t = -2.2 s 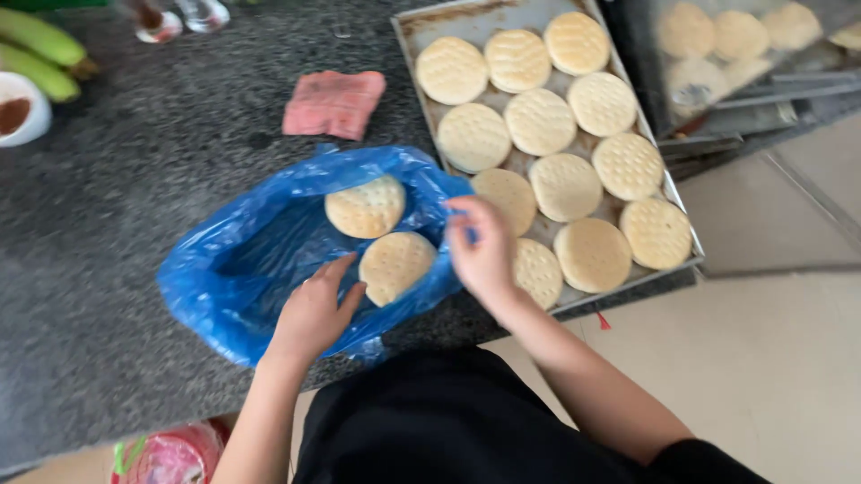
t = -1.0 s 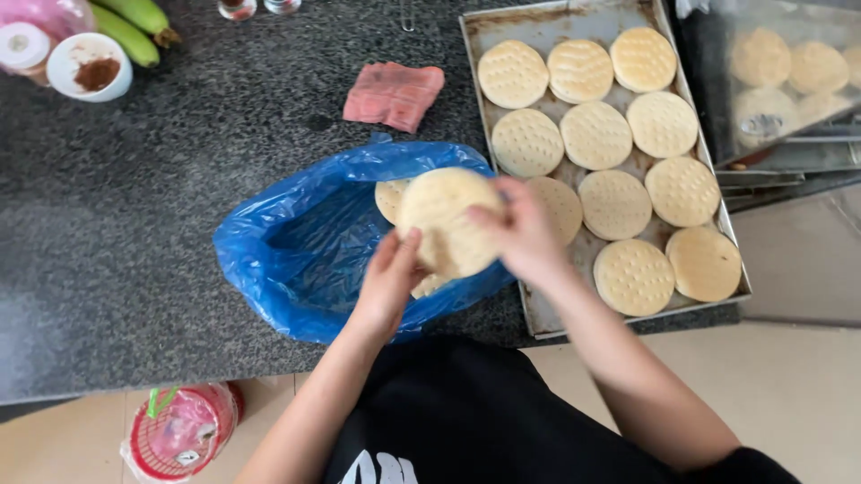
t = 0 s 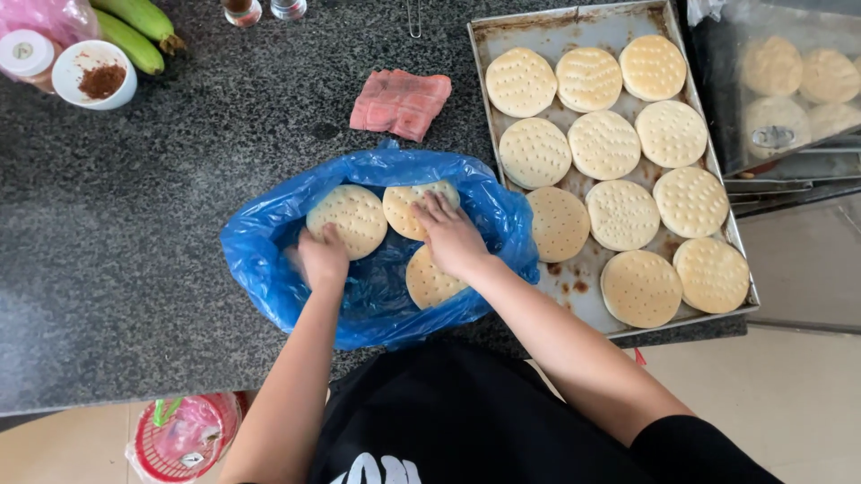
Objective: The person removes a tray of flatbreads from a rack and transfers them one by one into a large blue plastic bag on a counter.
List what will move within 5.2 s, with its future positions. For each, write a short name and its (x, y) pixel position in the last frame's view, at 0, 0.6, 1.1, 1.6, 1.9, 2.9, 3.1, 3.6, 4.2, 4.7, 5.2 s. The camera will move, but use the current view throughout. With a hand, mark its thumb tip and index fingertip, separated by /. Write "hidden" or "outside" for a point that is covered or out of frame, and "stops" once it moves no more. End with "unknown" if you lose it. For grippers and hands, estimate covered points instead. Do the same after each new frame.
blue plastic bag: (379, 250) (379, 250) (386, 234) (363, 234) (359, 240) (361, 237) (364, 236) (370, 243) stops
round docked flatbread: (347, 222) (338, 201) stops
round docked flatbread: (554, 225) (554, 225) (579, 197) (362, 252) (348, 281) stops
round docked flatbread: (640, 289) (640, 289) (640, 289) (640, 289) (640, 289) (640, 289) (640, 289) (640, 289) (638, 271) (560, 226) (297, 218)
left hand: (331, 226)/(311, 227) (363, 263)/(328, 250) (351, 303)/(326, 280) (342, 330)/(348, 308) (321, 334)/(340, 333) (287, 273)/(227, 243) (261, 257)/(216, 243) (282, 255)/(224, 225) (427, 264)/(432, 244) (262, 250)/(265, 232) (229, 230)/(224, 206)
right hand: (427, 235)/(414, 202) (590, 218)/(599, 207) (574, 204)/(591, 203) (389, 234)/(395, 203) (369, 256)/(362, 235) (408, 247)/(399, 230) (533, 207)/(528, 192) (630, 234)/(637, 232) (631, 268)/(683, 272) (575, 229)/(601, 212) (324, 201)/(340, 192)

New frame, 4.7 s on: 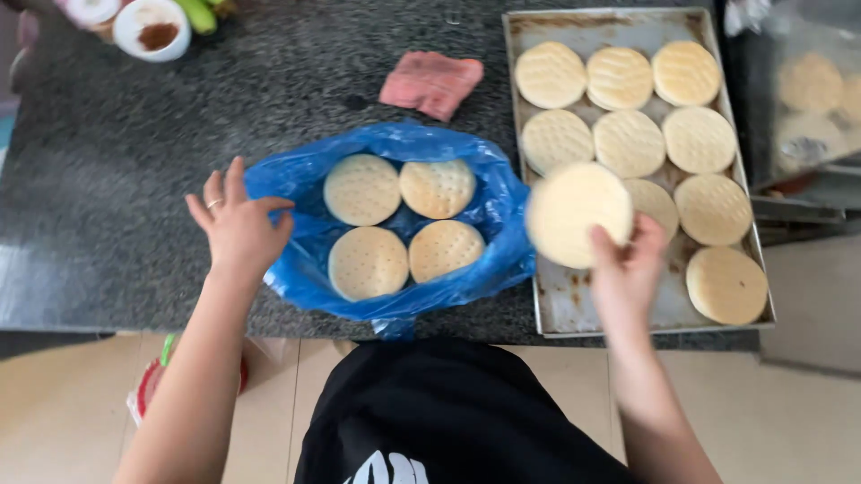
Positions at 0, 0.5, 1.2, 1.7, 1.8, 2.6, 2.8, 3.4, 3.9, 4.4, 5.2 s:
blue plastic bag: (393, 222) (393, 216) (397, 203) (399, 210) (400, 212) (401, 218) (401, 219) (414, 222) (407, 217) (408, 216) (398, 219)
round docked flatbread: (367, 263) (367, 263) (367, 263) (367, 263) (367, 263) (367, 263) (367, 263) (367, 263) (358, 259) (342, 254) (327, 257)
round docked flatbread: (580, 215) (326, 190) (308, 168) (308, 204) (308, 207) (349, 181) (351, 183) (329, 185) (324, 177) stops
left hand: (286, 218)/(290, 201) (258, 194)/(255, 170) (272, 208)/(249, 188) (277, 226)/(245, 203) (283, 228)/(247, 202) (312, 221)/(303, 191) (266, 203)/(227, 175) (246, 187)/(281, 194) (301, 232)/(249, 213) (291, 264)/(279, 250) (304, 292)/(293, 278)
right hand: (592, 233)/(621, 219) (349, 180)/(365, 175) (331, 179)/(346, 172) (343, 216)/(358, 203) (340, 219)/(356, 206) (382, 197)/(384, 192) (373, 197)/(379, 194) (362, 199)/(364, 206) (375, 254)/(390, 220) (365, 241)/(374, 241) (357, 260)/(361, 251)

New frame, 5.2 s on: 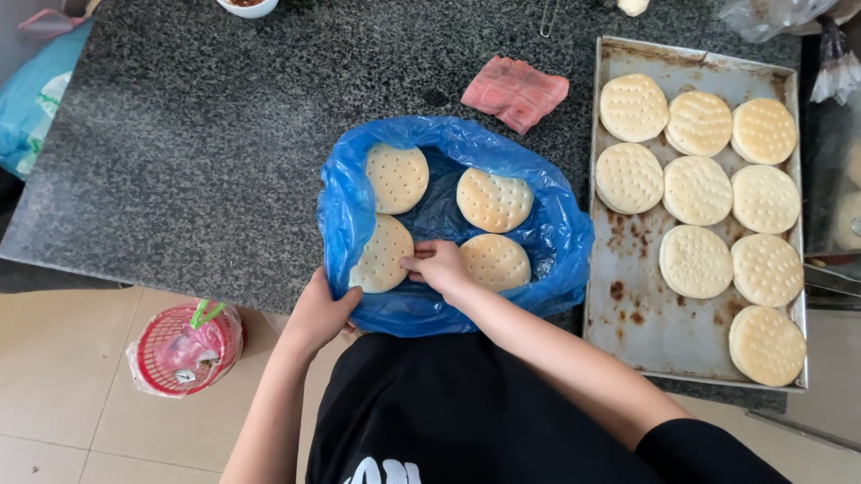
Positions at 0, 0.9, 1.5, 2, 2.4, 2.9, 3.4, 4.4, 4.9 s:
golden-edged flatbread: (494, 198) (489, 191) (472, 183) (473, 184) (476, 185) (473, 198) stops
tan round flatbread: (494, 263) (497, 258) (467, 255) (464, 257) (464, 257) (464, 257) (460, 256) (455, 257) (457, 266)
left hand: (358, 290)/(343, 271) (470, 268)/(456, 252) (451, 259)/(425, 235) (390, 164)/(340, 143) (377, 150)/(352, 144) (377, 211)/(348, 183) (372, 240)/(341, 218) (424, 290)/(419, 233) (448, 282)/(442, 228)
right hand: (402, 260)/(405, 250) (498, 209)/(520, 190) (488, 213)/(499, 187) (483, 192)/(498, 174) (489, 184)/(486, 173) (480, 231)/(501, 208) (464, 274)/(491, 253) (429, 296)/(495, 234) (618, 234)/(631, 218)

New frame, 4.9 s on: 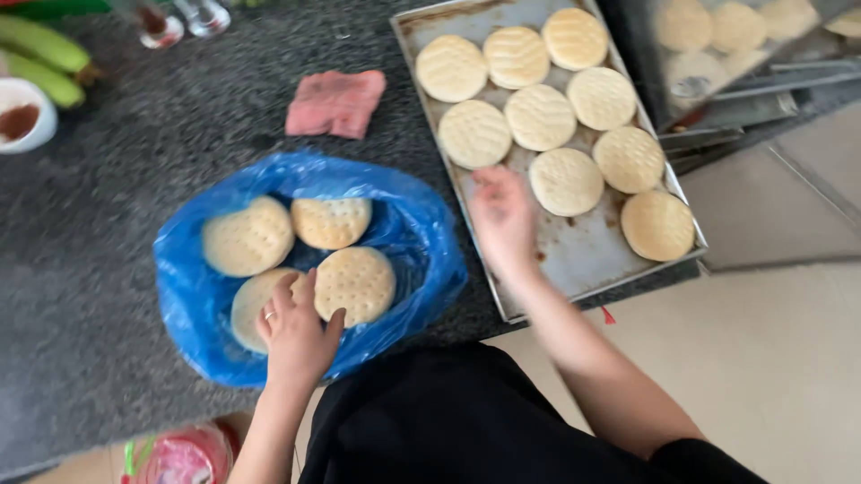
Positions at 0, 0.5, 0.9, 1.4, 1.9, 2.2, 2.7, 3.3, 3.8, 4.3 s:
pale docked flatbread: (566, 181) (545, 182) (404, 226) (327, 221) (313, 229) (316, 222) stops
pale docked flatbread: (474, 134) (474, 134) (474, 134) (474, 134) (474, 134) (474, 134) (470, 141) (371, 146) (255, 321) (263, 317)
left hand: (342, 316)/(311, 270) (371, 289)/(349, 249) (317, 296)/(299, 265) (275, 333)/(246, 306) (282, 334)/(253, 304) (298, 325)/(271, 294) (305, 315)/(273, 283) (242, 331)/(213, 310) (272, 362)/(223, 335) (293, 354)/(240, 321)
right hand: (475, 198)/(481, 178) (559, 185)/(561, 186) (445, 229)/(440, 223) (347, 212)/(353, 204) (318, 248)/(329, 209) (303, 264)/(298, 222) (490, 145)/(492, 142) (406, 169)/(406, 163) (280, 307)/(281, 301) (311, 284)/(312, 267)

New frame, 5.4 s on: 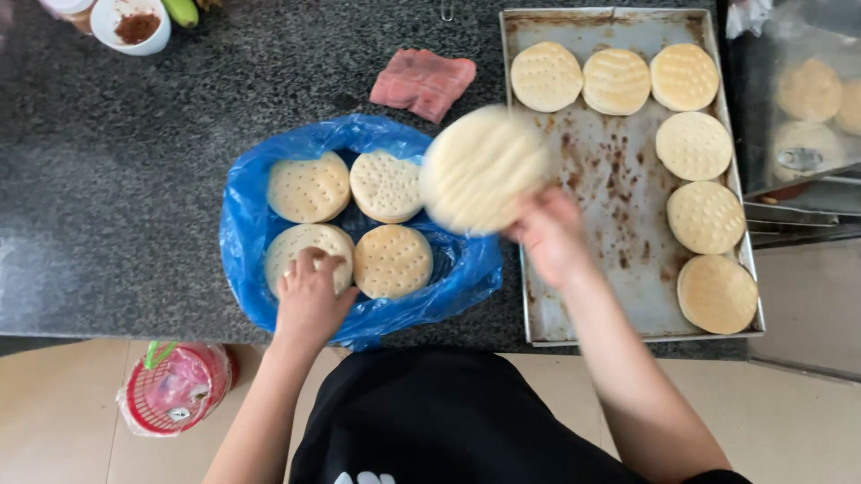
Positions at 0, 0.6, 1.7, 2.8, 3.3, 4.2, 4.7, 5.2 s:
blue plastic bag: (361, 230) (352, 235) (338, 245) (359, 231) (332, 219) (346, 228) stops
pale ridged flatbread: (484, 171) (389, 266) (381, 256) stops
golden round flatbread: (717, 294) (717, 294) (693, 297) (304, 185) (279, 166) stops
dimpled round flatbread: (706, 216) (706, 216) (706, 216) (706, 216) (706, 216) (687, 212) (543, 149) (378, 167)
left hand: (354, 294)/(341, 262) (369, 352)/(368, 343) (409, 279)/(410, 266) (238, 171)/(240, 142) (217, 172)/(211, 122) (316, 199)/(308, 179) (317, 208)/(309, 181) (309, 208)/(309, 173)
right hand: (522, 196)/(516, 187) (414, 256)/(413, 252) (685, 299)/(689, 291) (338, 178)/(334, 177) (306, 163)/(327, 146) (706, 223)/(693, 212) (583, 176)/(565, 159) (397, 168)/(399, 169)

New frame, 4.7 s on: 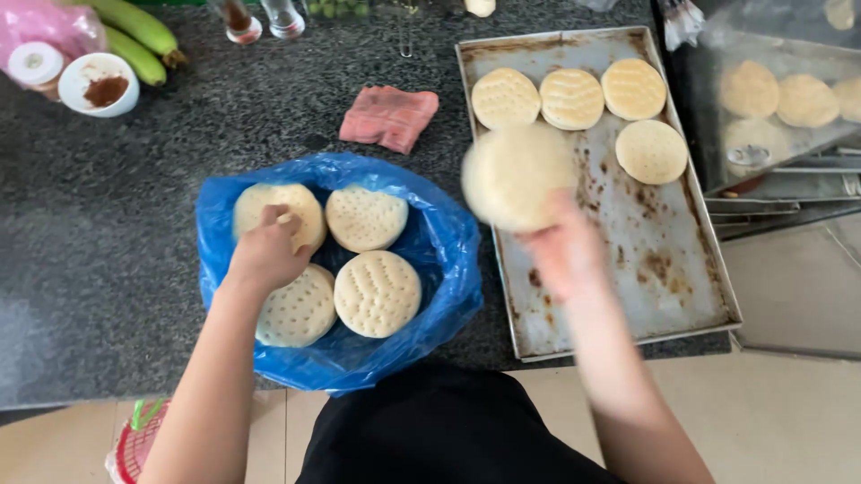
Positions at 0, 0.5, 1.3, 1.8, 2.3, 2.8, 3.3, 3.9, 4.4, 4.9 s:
blue plastic bag: (339, 272) (339, 272) (339, 272) (339, 272) (338, 263) (335, 266) (335, 266) (331, 244) (317, 267) (331, 269)
dimpled round flatbread: (519, 176) (366, 207) (365, 209) (359, 206) stops
pale round flatbread: (651, 152) (651, 152) (647, 162) (634, 122) (290, 296) (247, 303) (267, 296) stops
round docked flatbread: (504, 98) (504, 98) (504, 98) (504, 98) (504, 98) (504, 98) (504, 98) (498, 68) (355, 294) (376, 295)
left hand: (307, 252)/(298, 226) (300, 253)/(297, 219) (383, 242)/(380, 209) (369, 240)/(372, 204) (239, 309)/(220, 275) (285, 338)/(273, 294) (315, 308)/(298, 276) (348, 321)/(336, 308) (362, 371)/(368, 357) (389, 322)/(382, 306)
right hand: (559, 198)/(541, 183) (383, 206)/(385, 207) (616, 180)/(618, 179) (634, 135)/(640, 135) (324, 275)/(329, 256) (291, 294)/(304, 274) (525, 135)/(521, 134) (504, 75)/(506, 75) (372, 263)/(360, 247) (407, 243)/(410, 236)

